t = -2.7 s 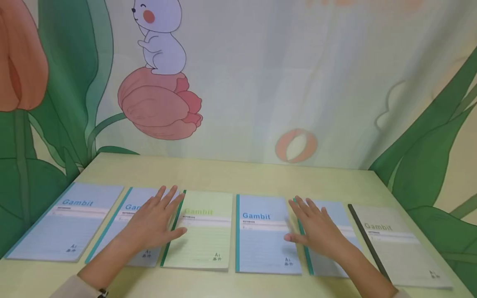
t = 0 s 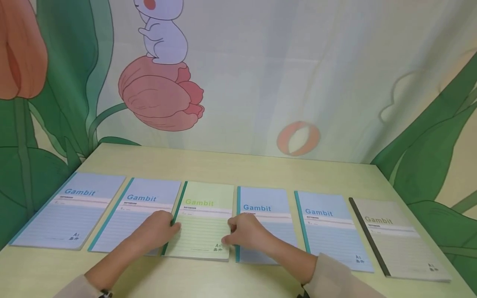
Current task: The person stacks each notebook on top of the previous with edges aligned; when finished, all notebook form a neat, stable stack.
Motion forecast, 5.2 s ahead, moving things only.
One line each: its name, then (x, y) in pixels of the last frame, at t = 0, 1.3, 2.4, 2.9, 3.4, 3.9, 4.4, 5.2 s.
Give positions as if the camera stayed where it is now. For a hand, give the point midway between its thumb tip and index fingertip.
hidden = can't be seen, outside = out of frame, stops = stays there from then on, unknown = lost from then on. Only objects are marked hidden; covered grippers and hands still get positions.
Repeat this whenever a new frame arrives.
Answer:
light green Gambit notebook: (203, 219) (202, 213) (204, 209) (208, 207) (216, 207) (225, 207) (235, 208) (248, 211)
left hand: (181, 222) (178, 207) (178, 207) (182, 209) (189, 210) (199, 211) (207, 211) (221, 213)
right hand: (230, 231) (229, 215) (232, 212) (237, 213) (244, 214) (252, 213) (260, 216) (273, 217)

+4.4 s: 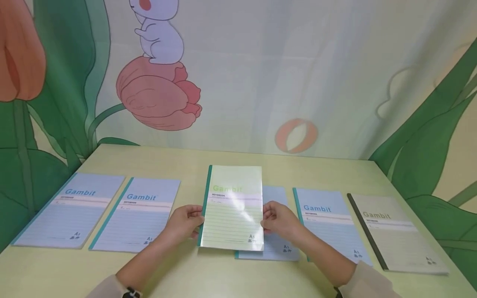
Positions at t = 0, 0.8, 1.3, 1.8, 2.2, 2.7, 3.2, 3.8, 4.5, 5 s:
light green Gambit notebook: (233, 206) (247, 208) (254, 210) (262, 212) (266, 214) (267, 217) stops
left hand: (206, 209) (219, 211) (227, 212) (233, 214) (237, 215) (239, 217) (240, 219) (238, 220) (237, 224) (235, 227)
right hand: (259, 213) (272, 214) (279, 216) (285, 217) (289, 219) (290, 220) stops

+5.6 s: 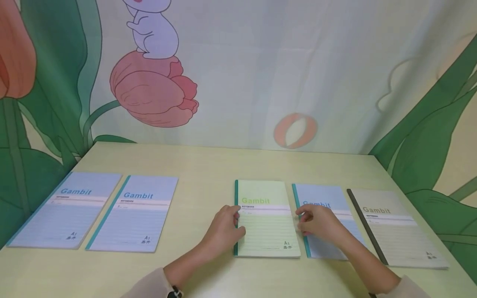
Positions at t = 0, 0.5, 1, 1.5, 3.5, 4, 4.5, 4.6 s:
light blue Gambit notebook: (329, 221) (329, 221) (329, 221) (329, 221) (333, 220) (334, 218) (341, 212) (344, 211)
left hand: (241, 214) (265, 216) (286, 221) (294, 224) (317, 229) (317, 227) (322, 225) (323, 226)
right hand: (292, 214) (304, 214) (317, 217) (332, 218) (346, 227) unknown

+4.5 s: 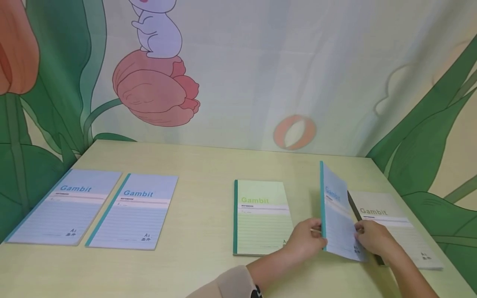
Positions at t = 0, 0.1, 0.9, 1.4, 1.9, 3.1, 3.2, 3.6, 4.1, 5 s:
light blue Gambit notebook: (339, 212) (342, 212) (336, 208) (329, 205) (319, 201) (304, 201) (302, 201) (294, 202) (284, 203) (271, 205)
left hand: (320, 225) (322, 226) (314, 225) (305, 224) (294, 220) (277, 221) (275, 221) (269, 223) (258, 224) (245, 225)

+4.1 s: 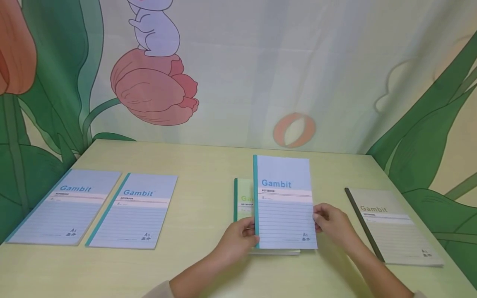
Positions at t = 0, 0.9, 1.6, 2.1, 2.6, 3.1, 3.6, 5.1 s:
light blue Gambit notebook: (284, 201) (271, 204) (267, 207) (266, 212) (265, 213) stops
left hand: (258, 223) (245, 224) (241, 227) (239, 226) (237, 225) (237, 226) (236, 227) (228, 217)
right hand: (307, 210) (296, 211) (292, 214) (290, 214) (289, 216) (289, 217) (289, 218) (283, 206)

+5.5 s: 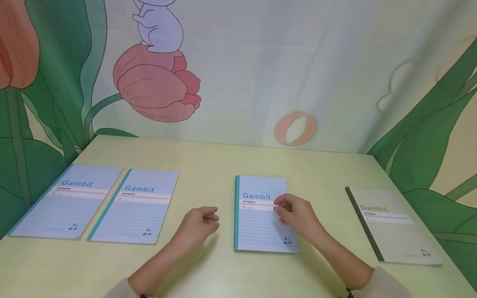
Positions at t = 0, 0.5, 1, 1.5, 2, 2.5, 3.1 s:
left hand: (219, 212) (200, 209) (185, 206) (168, 205) (154, 207) (139, 207) (131, 210)
right hand: (272, 203) (254, 200) (238, 193) (220, 186) (198, 177) (182, 174) (164, 184)

